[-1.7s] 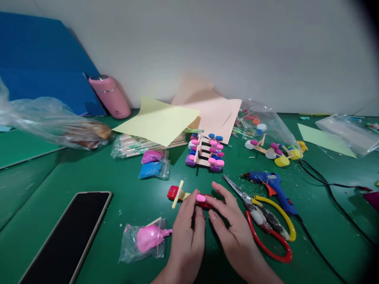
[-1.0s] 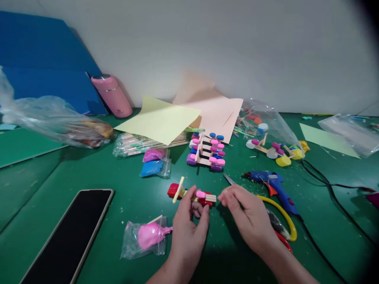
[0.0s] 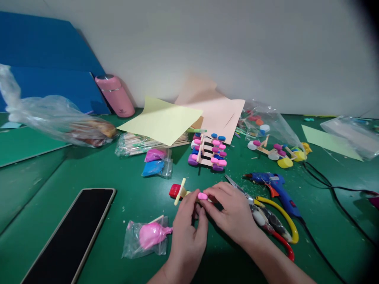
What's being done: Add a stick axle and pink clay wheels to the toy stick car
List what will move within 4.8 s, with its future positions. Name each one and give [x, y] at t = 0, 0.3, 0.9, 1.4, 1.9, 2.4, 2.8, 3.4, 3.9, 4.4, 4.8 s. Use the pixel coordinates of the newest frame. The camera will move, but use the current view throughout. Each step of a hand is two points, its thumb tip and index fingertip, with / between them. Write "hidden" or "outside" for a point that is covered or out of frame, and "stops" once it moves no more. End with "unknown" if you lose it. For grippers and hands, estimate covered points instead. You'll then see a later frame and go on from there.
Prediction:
right hand: [205, 199]/[202, 197] [206, 202]/[203, 190] [205, 191]/[205, 195] [203, 191]/[203, 197] [206, 204]/[201, 193] [206, 200]/[202, 195] [203, 204]/[201, 193] [204, 199]/[201, 196] [204, 201]/[200, 194] [213, 202]/[208, 193] [202, 192]/[200, 194]

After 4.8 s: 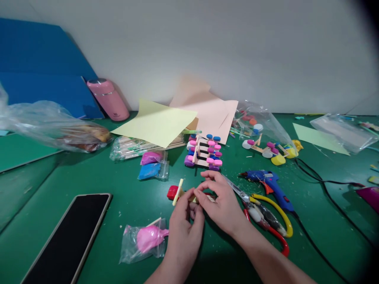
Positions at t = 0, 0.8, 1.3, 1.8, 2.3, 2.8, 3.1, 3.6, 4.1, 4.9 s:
left hand: [200, 203]/[198, 191] [201, 203]/[198, 192] [202, 204]/[197, 190] [203, 208]/[198, 192] [197, 197]/[201, 192] [200, 193]/[204, 192] [199, 194]/[201, 191] [208, 201]/[199, 189] [204, 204]/[199, 193] [199, 212]/[201, 206]
right hand: [199, 192]/[197, 195] [227, 184]/[226, 195] [214, 208]/[211, 181] [207, 204]/[202, 180] [209, 206]/[205, 194] [208, 201]/[201, 195] [208, 203]/[201, 195] [216, 204]/[208, 194] [217, 208]/[211, 193] [211, 214]/[203, 201]

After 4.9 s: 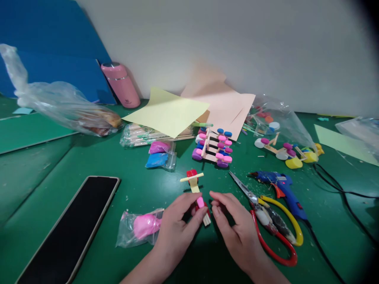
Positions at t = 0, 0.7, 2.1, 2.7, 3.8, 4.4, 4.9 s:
left hand: [204, 207]/[207, 200] [205, 210]/[206, 198] [204, 210]/[209, 201] [205, 213]/[208, 200] [204, 210]/[208, 206] stops
right hand: [217, 210]/[209, 196] [214, 208]/[205, 195] [212, 209]/[202, 200] [214, 208]/[205, 199] [205, 200]/[202, 186] stops

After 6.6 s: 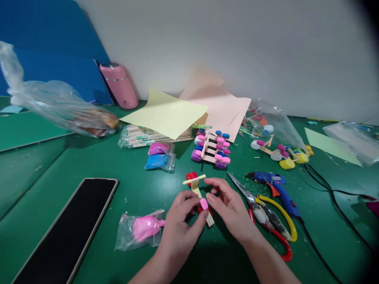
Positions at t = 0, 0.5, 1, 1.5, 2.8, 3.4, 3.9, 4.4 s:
left hand: [205, 210]/[209, 207] [205, 212]/[209, 208] [199, 215]/[208, 202] [204, 220]/[209, 201] [210, 220]/[209, 194] [212, 220]/[208, 193] stops
right hand: [208, 195]/[204, 182] [212, 212]/[209, 190] [205, 218]/[209, 189] [216, 204]/[213, 180] [220, 218]/[219, 193] [222, 219]/[220, 193] [220, 217]/[218, 193] [223, 220]/[220, 194]

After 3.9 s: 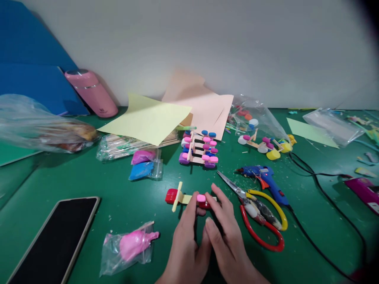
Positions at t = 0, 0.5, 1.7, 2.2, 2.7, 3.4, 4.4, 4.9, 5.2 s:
right hand: [210, 221]/[207, 196] [213, 224]/[208, 198] [215, 225]/[208, 200] [214, 214]/[210, 194] [201, 207]/[197, 195] [201, 203]/[196, 196] stops

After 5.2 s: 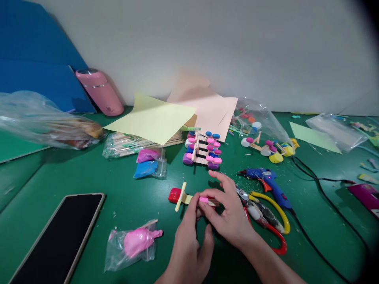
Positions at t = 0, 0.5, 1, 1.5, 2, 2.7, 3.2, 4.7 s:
left hand: [205, 226]/[200, 196] [204, 226]/[199, 196] [205, 226]/[199, 196] [205, 227]/[200, 197] [205, 226]/[200, 197] [207, 224]/[199, 194] [204, 223]/[208, 198] [203, 222]/[205, 202]
right hand: [206, 202]/[200, 198] [205, 205]/[200, 199] [205, 205]/[201, 198] [205, 204]/[201, 197] [204, 203]/[200, 197] [218, 212]/[218, 189] [213, 215]/[214, 190] [209, 219]/[203, 200]

